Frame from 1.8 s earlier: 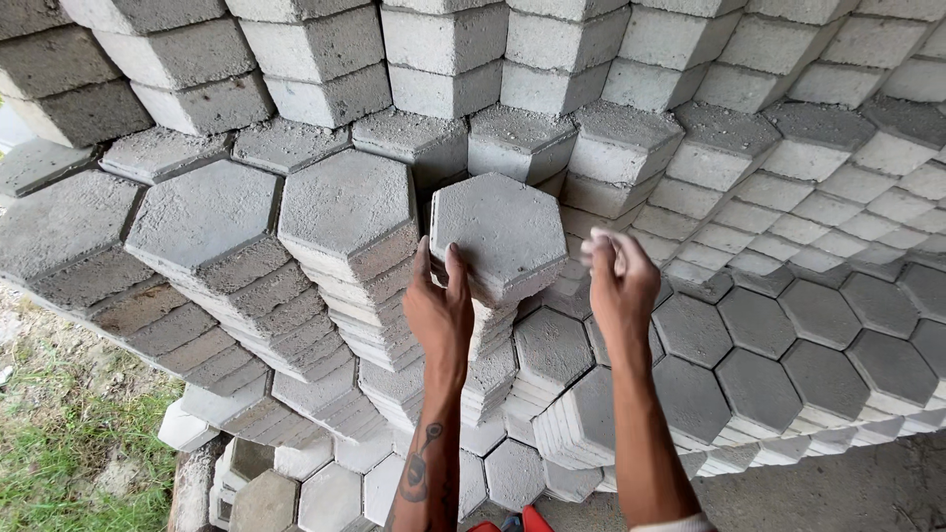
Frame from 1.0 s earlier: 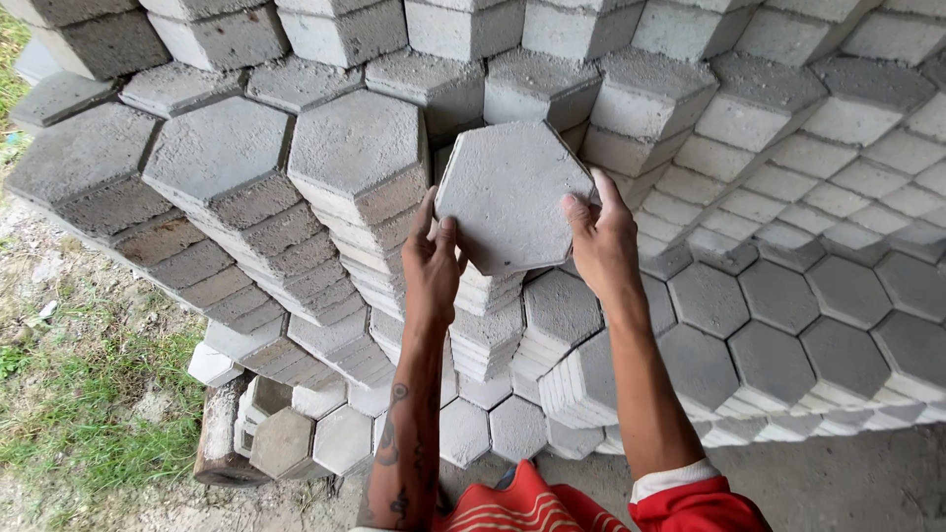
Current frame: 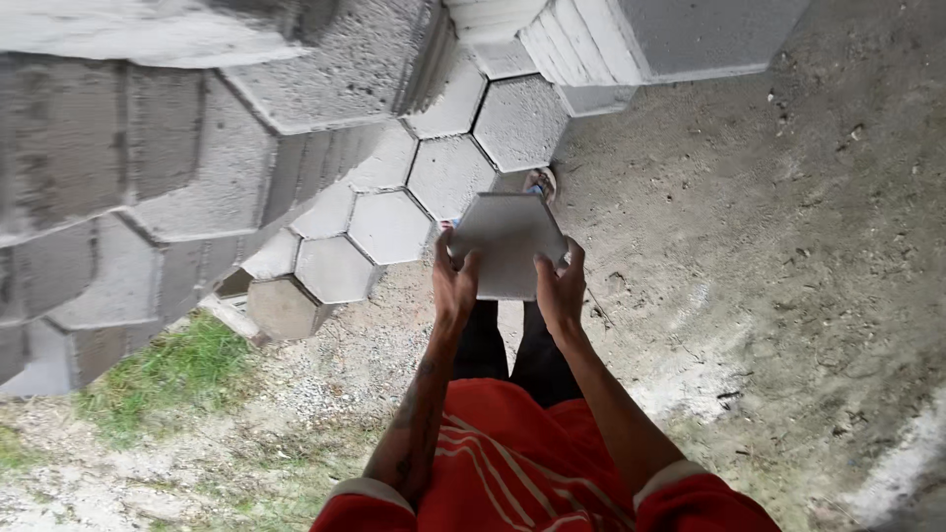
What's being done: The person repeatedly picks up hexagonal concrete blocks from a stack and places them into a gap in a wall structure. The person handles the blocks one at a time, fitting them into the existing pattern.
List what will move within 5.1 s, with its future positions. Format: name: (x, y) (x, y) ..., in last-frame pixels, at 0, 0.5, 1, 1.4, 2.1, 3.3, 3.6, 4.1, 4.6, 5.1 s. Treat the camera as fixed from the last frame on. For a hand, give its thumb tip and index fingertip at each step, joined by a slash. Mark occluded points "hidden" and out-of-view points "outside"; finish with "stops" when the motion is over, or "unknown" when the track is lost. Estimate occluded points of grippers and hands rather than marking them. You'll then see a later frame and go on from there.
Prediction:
gray hexagonal concrete block: (507, 245) (498, 123) (495, 105) (495, 97) (489, 79) stops
left hand: (477, 251)/(451, 224) (467, 139)/(444, 112) (457, 143)/(463, 135) (457, 126)/(452, 114) (454, 186)/(448, 179) unknown
right hand: (535, 254)/(562, 235) (528, 125)/(547, 97) (518, 115)/(521, 102) (526, 103)/(520, 101) (534, 164)/(540, 161) unknown

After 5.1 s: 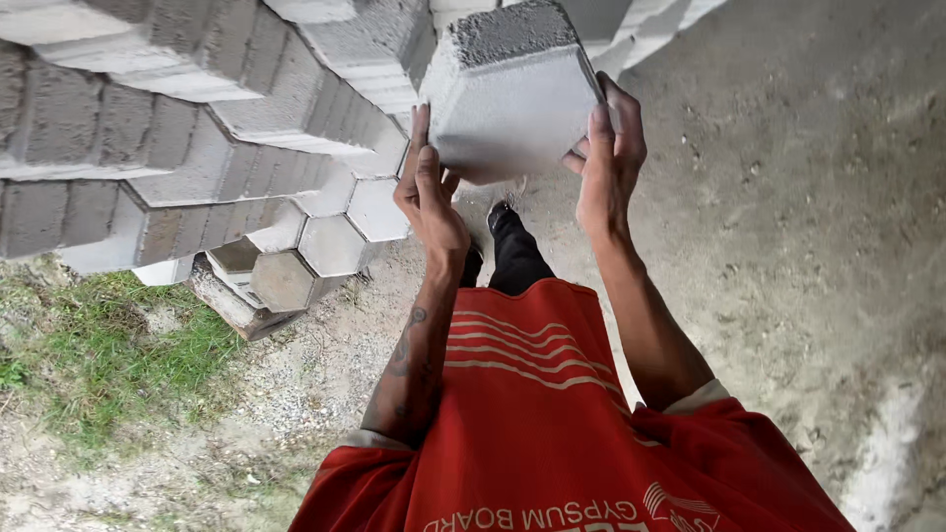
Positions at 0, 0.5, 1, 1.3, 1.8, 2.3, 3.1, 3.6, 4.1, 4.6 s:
gray hexagonal concrete block: (510, 96) (500, 187) (464, 107) (460, 98) (456, 82) (459, 81) (454, 87) stops
left hand: (425, 151)/(425, 113) (461, 197)/(453, 184) (438, 115)/(427, 104) (439, 111)/(420, 99) (427, 105)/(437, 111) (430, 100)/(436, 106) (441, 164)/(439, 163) (392, 179)/(395, 173) outside outside
right hand: (600, 109)/(596, 82) (539, 181)/(547, 177) (494, 112)/(501, 104) (490, 101)/(500, 89) (486, 98)/(485, 99) (491, 91)/(484, 99) (475, 128)/(480, 130) (437, 166)/(446, 167) outside outside

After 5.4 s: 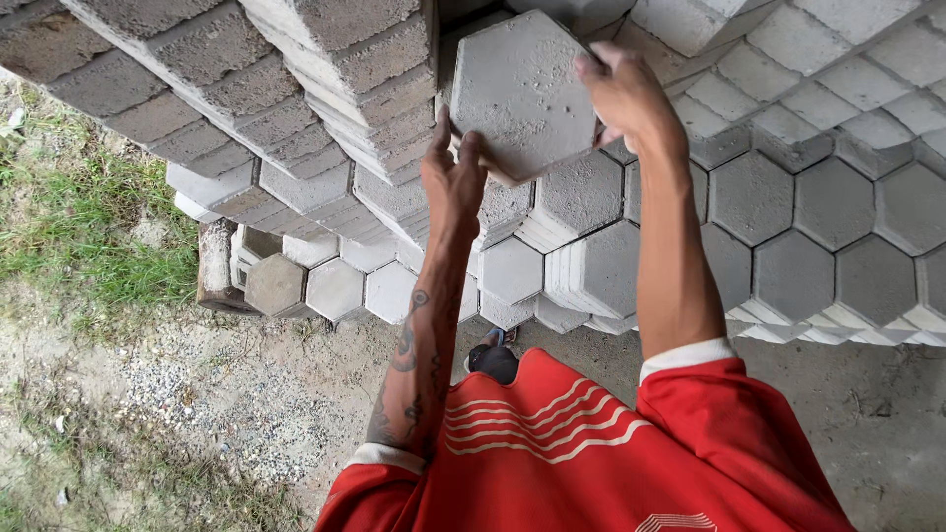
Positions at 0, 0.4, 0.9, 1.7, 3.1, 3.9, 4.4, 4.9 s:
gray hexagonal concrete block: (525, 96) (526, 192) (522, 315) (515, 282) (522, 260) (513, 270) stops
left hand: (474, 136)/(443, 108) (448, 207)/(446, 172) (472, 306)/(473, 282) (497, 277)/(487, 260) (498, 288)/(515, 263) (473, 318)/(479, 292) (436, 310)/(446, 304) (441, 196)/(448, 181)
right hand: (575, 64)/(593, 43) (592, 220)/(609, 189) (547, 351)/(578, 340) (534, 291)/(548, 290) (512, 296)/(524, 274) (505, 323)/(517, 307) (498, 345)/(497, 347) (539, 170)/(545, 160)

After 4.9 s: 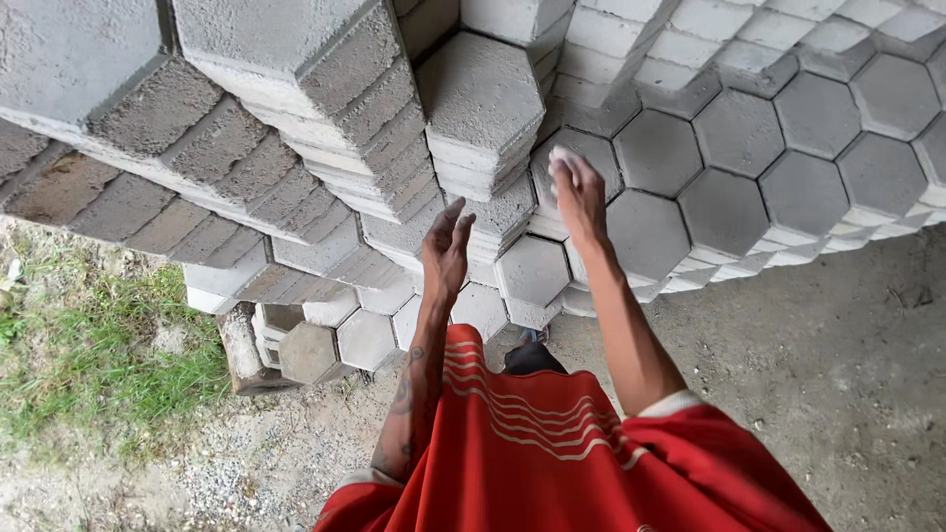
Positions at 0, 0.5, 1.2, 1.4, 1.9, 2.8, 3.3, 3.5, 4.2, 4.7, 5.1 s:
gray hexagonal concrete block: (477, 92) (495, 126) (506, 134) (516, 150) (611, 276) (551, 307) (542, 277) (549, 272) (551, 259) (550, 263) (551, 269)
left hand: (464, 216)/(465, 200) (483, 158)/(448, 153) (478, 165)/(442, 152) (476, 179)/(455, 150) (556, 285)/(558, 254) (521, 312)/(517, 285) (512, 275)/(506, 258) (529, 287)/(523, 260) (536, 300)/(547, 264) (531, 302)/(545, 266) (533, 307)/(546, 270)
right hand: (553, 164)/(552, 154) (529, 175)/(537, 167) (557, 103)/(569, 82) (576, 137)/(592, 120) (690, 330)/(699, 299) (587, 305)/(593, 302) (572, 280)/(583, 274) (559, 299)/(585, 270) (557, 298)/(559, 267) (554, 304)/(557, 272) (557, 320)/(562, 291)

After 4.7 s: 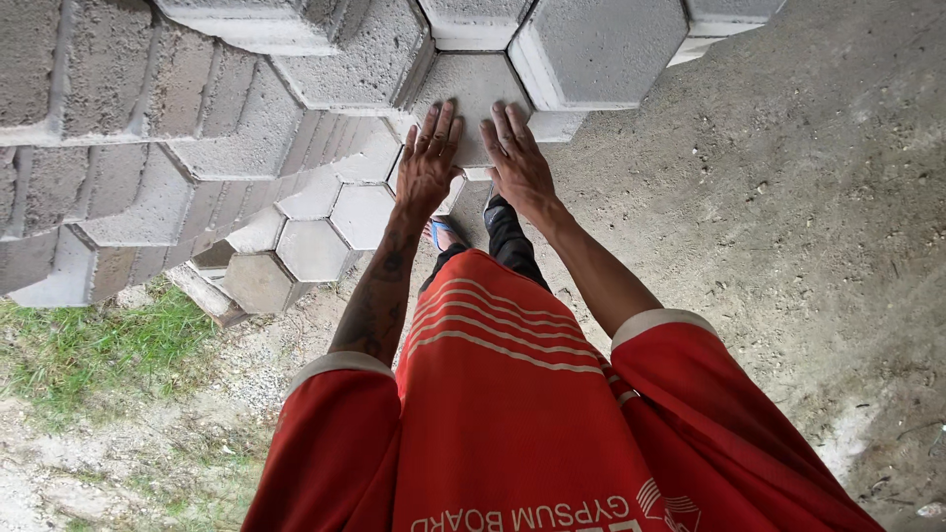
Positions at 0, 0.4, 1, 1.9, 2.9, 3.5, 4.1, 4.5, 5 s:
gray hexagonal concrete block: hidden hidden outside outside (492, 142) (514, 211) (489, 138) (488, 131) (482, 108)
left hand: (459, 173)/(460, 118) (463, 180)/(462, 126) (439, 192)/(435, 184) (220, 35)/(191, 38) (396, 206)/(389, 154) (464, 218)/(451, 194) (438, 129)/(426, 120) (479, 217)/(472, 158) (462, 179)/(461, 128)
right hand: (491, 167)/(480, 123) (501, 188)/(497, 147) (463, 97)/(450, 64) outside (633, 195)/(599, 128) (584, 226)/(584, 204) (533, 135)/(550, 124) (504, 212)/(521, 158) (499, 173)/(502, 127)

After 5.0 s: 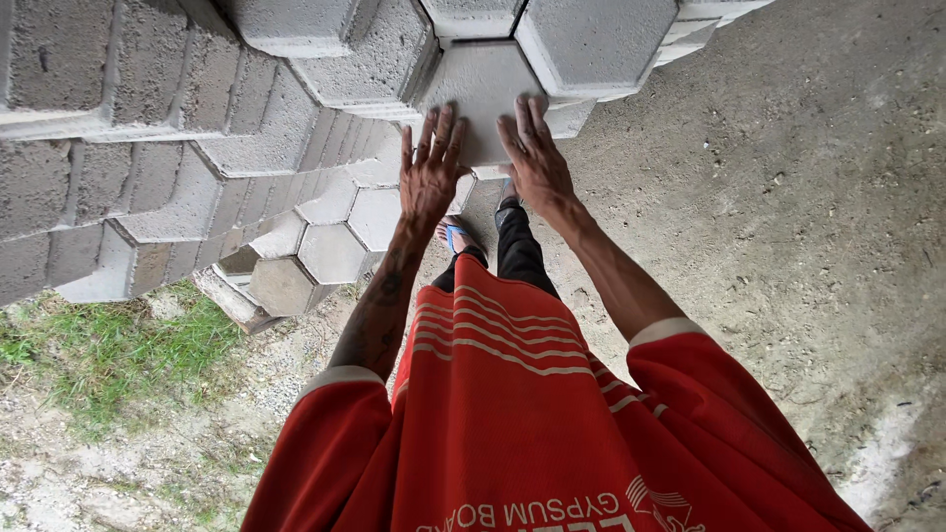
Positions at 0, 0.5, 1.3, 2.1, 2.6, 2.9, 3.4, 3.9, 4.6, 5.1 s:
left hand: (466, 171)/(461, 119) (470, 167)/(457, 118) (466, 173)/(456, 122) (466, 170)/(456, 119) (467, 173)/(455, 120) (470, 179)/(461, 128) (470, 60)/(462, 44) (494, 30)/(484, 22) (486, 37)/(489, 37) (320, 61)/(331, 48)
right hand: (501, 163)/(500, 116) (503, 159)/(489, 110) (502, 167)/(487, 116) (501, 165)/(488, 114) (496, 168)/(486, 119) (490, 153)/(493, 126) outside outside outside outside

